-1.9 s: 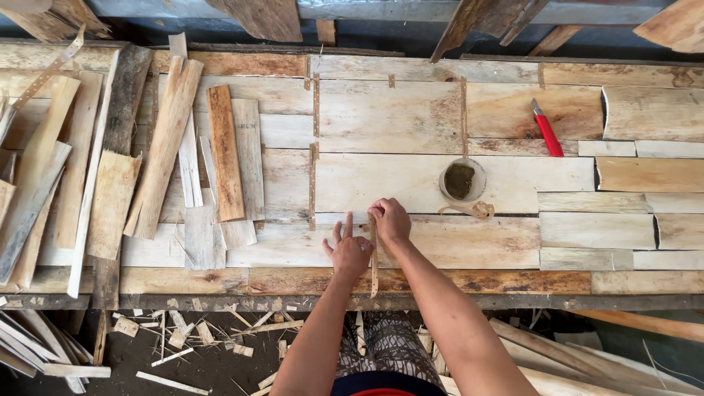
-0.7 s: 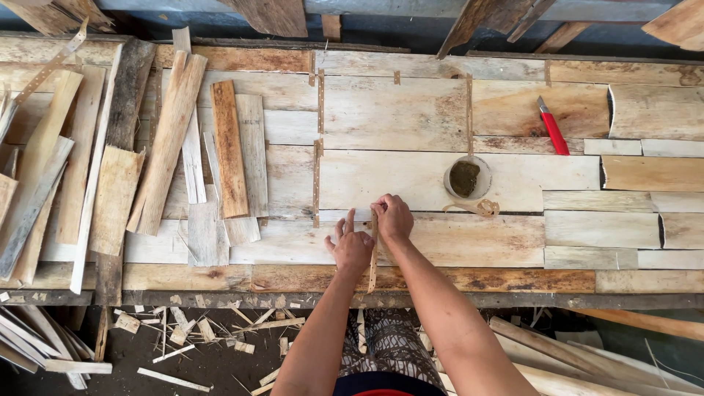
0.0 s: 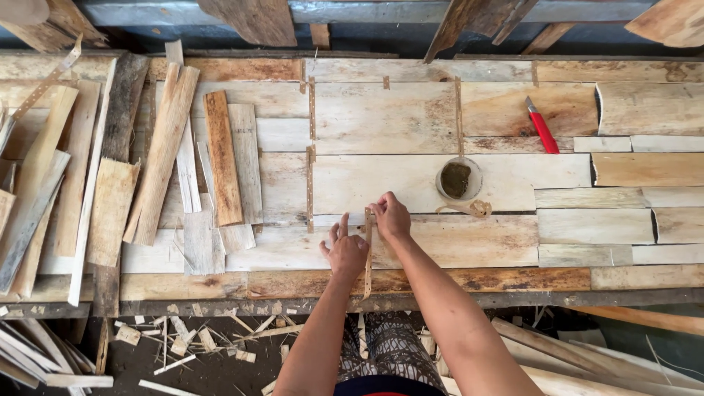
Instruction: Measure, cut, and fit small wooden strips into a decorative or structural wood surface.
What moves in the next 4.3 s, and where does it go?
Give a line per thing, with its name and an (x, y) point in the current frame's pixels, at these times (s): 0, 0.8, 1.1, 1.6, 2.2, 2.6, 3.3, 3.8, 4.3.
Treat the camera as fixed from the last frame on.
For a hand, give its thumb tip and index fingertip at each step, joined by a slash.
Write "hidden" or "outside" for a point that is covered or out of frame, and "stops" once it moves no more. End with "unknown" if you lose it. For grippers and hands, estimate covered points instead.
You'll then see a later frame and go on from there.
left hand: (364, 248)/(364, 251) (366, 247)/(365, 251) (365, 247)/(365, 249) (366, 247)/(366, 250) (368, 246)/(366, 249) (368, 248)/(363, 251) (353, 248)/(353, 226) (352, 251)/(355, 236) (353, 260)/(354, 255)
right hand: (369, 205)/(381, 206) (372, 215)/(380, 221) (368, 213)/(380, 221) (365, 214)/(383, 221) (366, 221)/(384, 220) (365, 220)/(382, 220) (368, 220)/(381, 218) (367, 221)/(380, 220) (372, 224)/(382, 217)

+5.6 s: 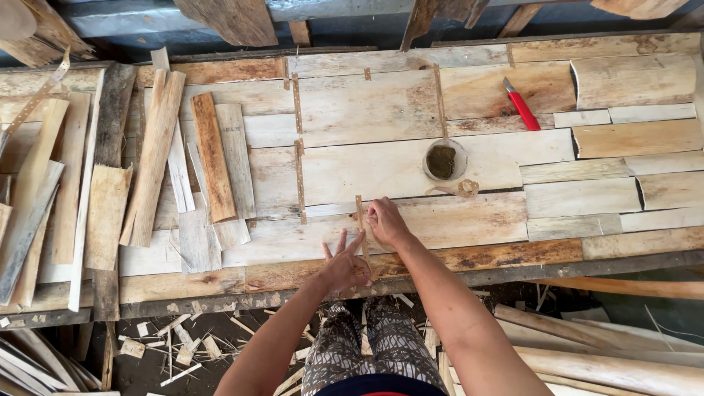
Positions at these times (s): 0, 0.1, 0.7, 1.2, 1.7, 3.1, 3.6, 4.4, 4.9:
left hand: (368, 286)/(368, 281) (368, 287)/(367, 281) (367, 284)/(366, 280) (366, 284)/(366, 280) (365, 284)/(365, 279) (362, 286)/(365, 276) (363, 285)/(365, 276) (371, 280)/(360, 279) (368, 247)/(352, 242)
right hand: (367, 220)/(371, 214) (368, 221)/(371, 214) (357, 208)/(370, 209) (354, 213)/(371, 212) (359, 224)/(371, 210) (363, 241)/(368, 210) (366, 255)/(368, 210) (368, 262)/(368, 212) (369, 262)/(370, 213)

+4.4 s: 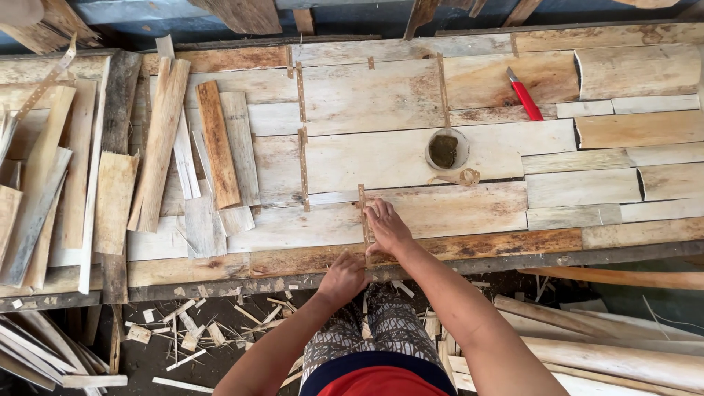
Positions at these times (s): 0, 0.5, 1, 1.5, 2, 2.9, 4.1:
left hand: (371, 276)/(360, 275) (368, 243)/(352, 237) (368, 245)/(351, 235) (363, 232)/(350, 231) (363, 235)/(350, 232) (362, 232)/(348, 225) (376, 275)/(371, 280)
right hand: (368, 257)/(369, 208) (369, 258)/(370, 209) (360, 218)/(377, 208) (358, 220)/(381, 212) (354, 209)/(382, 207) (356, 198)/(377, 205) (363, 252)/(382, 234)

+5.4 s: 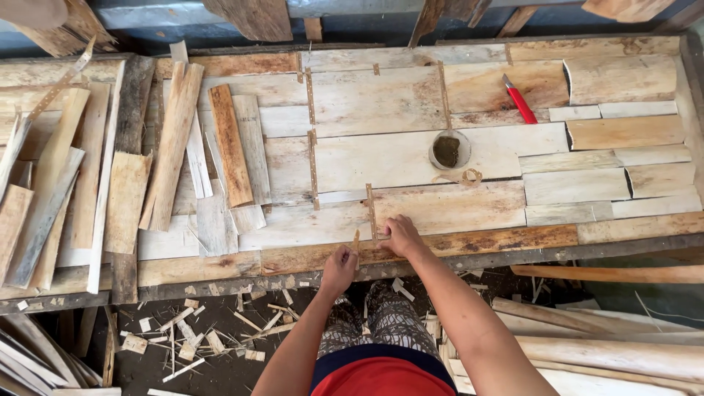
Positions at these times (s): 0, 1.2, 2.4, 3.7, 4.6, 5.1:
short brown paper tape piece: (356, 241) (431, 176) (435, 154) (373, 158) (377, 151) (377, 153)
left hand: (355, 251)/(352, 258) (422, 185)/(409, 184) (434, 165)/(415, 152) (372, 165)/(371, 171) (377, 159)/(378, 168) (378, 158)/(378, 167)
right hand: (377, 246)/(389, 234) (443, 165)/(444, 167) (437, 157)/(476, 132) (383, 131)/(383, 134) (375, 138)/(383, 136) (374, 140)/(384, 137)

